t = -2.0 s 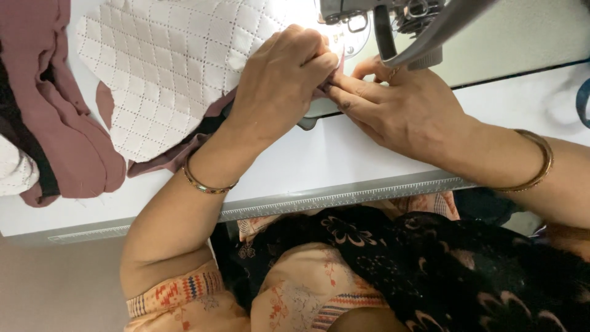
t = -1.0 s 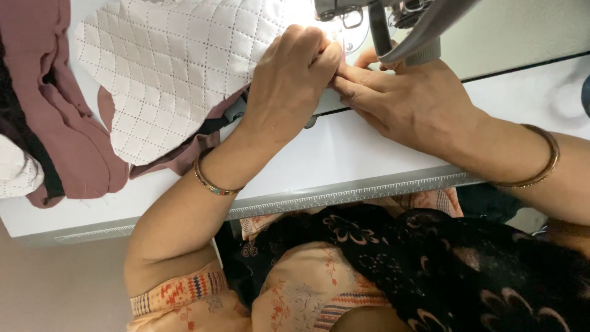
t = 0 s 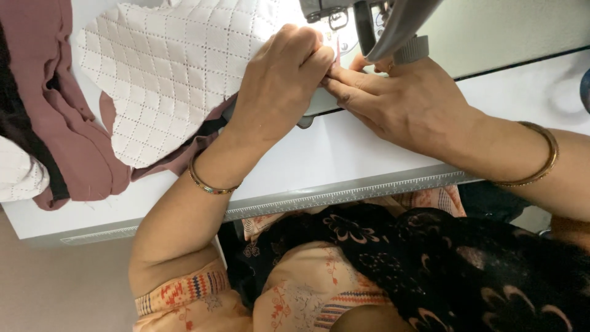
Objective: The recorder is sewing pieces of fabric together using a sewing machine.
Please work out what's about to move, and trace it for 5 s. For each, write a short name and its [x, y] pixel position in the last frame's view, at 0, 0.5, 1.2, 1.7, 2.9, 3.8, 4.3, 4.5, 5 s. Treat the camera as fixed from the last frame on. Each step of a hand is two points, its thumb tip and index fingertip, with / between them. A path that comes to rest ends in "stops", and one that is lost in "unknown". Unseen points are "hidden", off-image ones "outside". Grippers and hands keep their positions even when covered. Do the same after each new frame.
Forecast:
left hand: [318, 69]/[320, 58] [320, 67]/[323, 52] [319, 67]/[319, 47] [319, 70]/[324, 56] [312, 73]/[318, 61] [314, 75]/[304, 61] [296, 73]/[288, 74] [292, 69]/[289, 73] [316, 70]/[293, 54]
right hand: [353, 99]/[335, 85] [351, 97]/[334, 79] [348, 98]/[327, 78] [358, 98]/[337, 80] [350, 100]/[333, 84] [344, 104]/[325, 75] [347, 94]/[331, 71] [348, 95]/[335, 74] [344, 101]/[329, 79]

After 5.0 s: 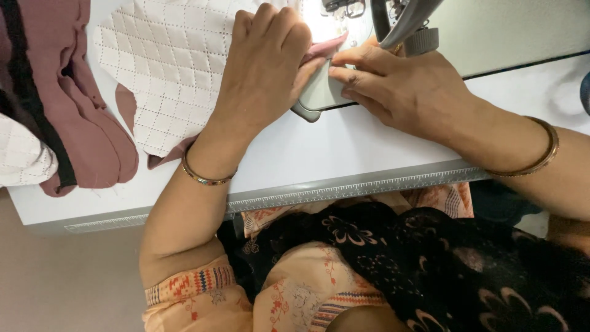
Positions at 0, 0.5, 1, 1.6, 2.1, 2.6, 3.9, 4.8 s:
white quilted and mauve fabric piece: [198, 57] [199, 58] [197, 56] [197, 60] [202, 57] [208, 59] [203, 59] [211, 62]
left hand: [322, 61]/[300, 44] [300, 53]/[301, 48] [320, 82]/[301, 58] [319, 52]/[302, 50] [331, 45]/[312, 49] [337, 72]/[321, 68] [315, 61]/[307, 43] [315, 62]/[321, 38]
right hand: [349, 93]/[335, 70] [351, 92]/[337, 73] [351, 94]/[337, 72] [351, 91]/[335, 70] [335, 110]/[324, 72] [358, 80]/[357, 67] [335, 74]/[328, 67] [352, 79]/[338, 72]

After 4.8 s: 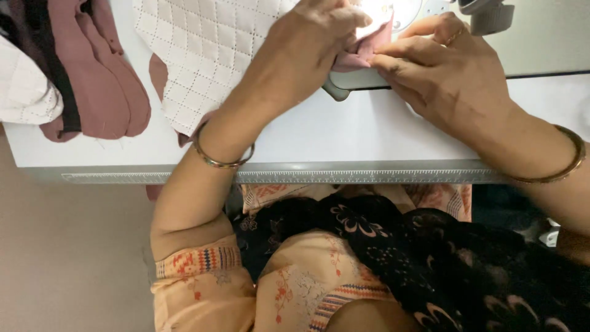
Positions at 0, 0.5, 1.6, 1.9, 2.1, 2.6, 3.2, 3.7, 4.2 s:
white quilted and mauve fabric piece: [242, 32] [267, 35] [213, 64] [129, 141] [152, 113] [282, 27] [279, 48] [272, 69] [269, 65]
left hand: [353, 46]/[363, 20] [288, 33]/[299, 10] [269, 108]/[254, 80] [189, 167]/[180, 142] [203, 139]/[194, 120] [328, 33]/[297, 6] [351, 85]/[348, 77] [363, 86]/[361, 42] [355, 49]/[349, 40]
right hand: [388, 70]/[376, 61] [384, 77]/[371, 63] [326, 82]/[327, 78] [239, 111]/[229, 107] [259, 95]/[250, 91] [395, 62]/[395, 61] [382, 63]/[385, 60] [372, 94]/[368, 78] [360, 121]/[354, 86]

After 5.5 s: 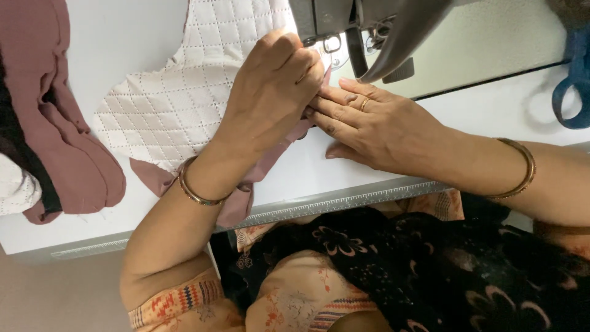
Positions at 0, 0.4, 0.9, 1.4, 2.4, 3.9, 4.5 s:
white quilted and mauve fabric piece: [217, 101] [211, 102] [208, 103] [206, 107] [222, 113] [226, 114] [240, 106]
left hand: [307, 88]/[316, 67] [300, 85]/[309, 70] [306, 84]/[307, 70] [304, 92]/[307, 68] [300, 101]/[304, 80] [309, 93]/[309, 70] [277, 129]/[275, 107]
right hand: [329, 155]/[314, 111] [326, 155]/[312, 113] [323, 157]/[309, 114] [323, 158]/[311, 115] [325, 156]/[312, 113] [325, 150]/[314, 111] [327, 126]/[312, 97]

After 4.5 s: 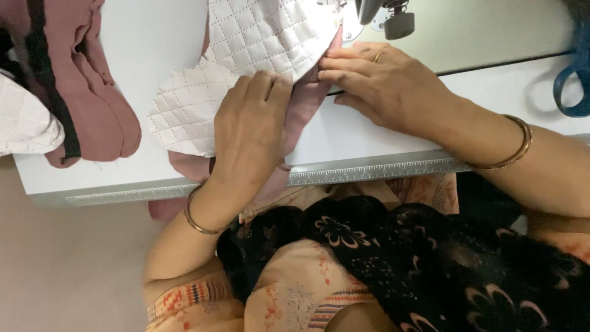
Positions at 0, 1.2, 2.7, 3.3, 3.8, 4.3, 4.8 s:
left hand: [286, 104]/[285, 80] [277, 93]/[287, 98] [287, 99]/[278, 97] [285, 96]/[275, 106] [288, 95]/[277, 107] [279, 106]/[280, 73] [286, 96]/[284, 86]
right hand: [336, 105]/[324, 74] [331, 65]/[331, 62] [310, 83]/[312, 78] [310, 83]/[311, 78] [308, 86]/[322, 84] [312, 82]/[318, 76] [313, 79]/[311, 74]

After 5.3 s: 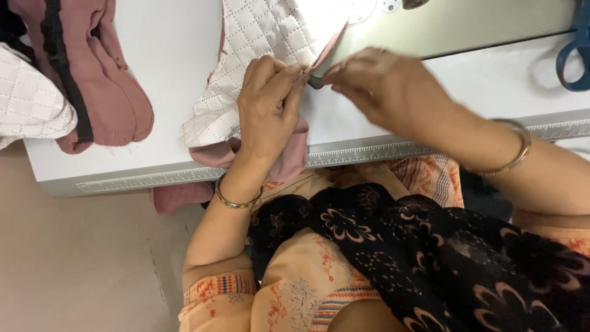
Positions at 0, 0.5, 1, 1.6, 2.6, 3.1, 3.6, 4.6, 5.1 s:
white quilted and mauve fabric piece: [258, 70] [276, 73] [277, 79] [278, 80] [276, 81] [285, 80] [285, 80] [281, 79] [280, 80]
left hand: [304, 77]/[302, 65] [328, 95]/[328, 83] [328, 96]/[330, 88] [332, 97]/[332, 88] [330, 109]/[331, 96] [335, 108]/[336, 94] [335, 108]/[336, 94] [336, 100]/[337, 89] [334, 97]/[338, 76]
right hand: [337, 94]/[335, 88] [312, 158]/[312, 149] [363, 52]/[354, 45] [378, 27]/[357, 26] [368, 39]/[347, 28] [371, 40]/[355, 30] [374, 38]/[357, 34] [361, 46]/[350, 21] [381, 35]/[357, 38]

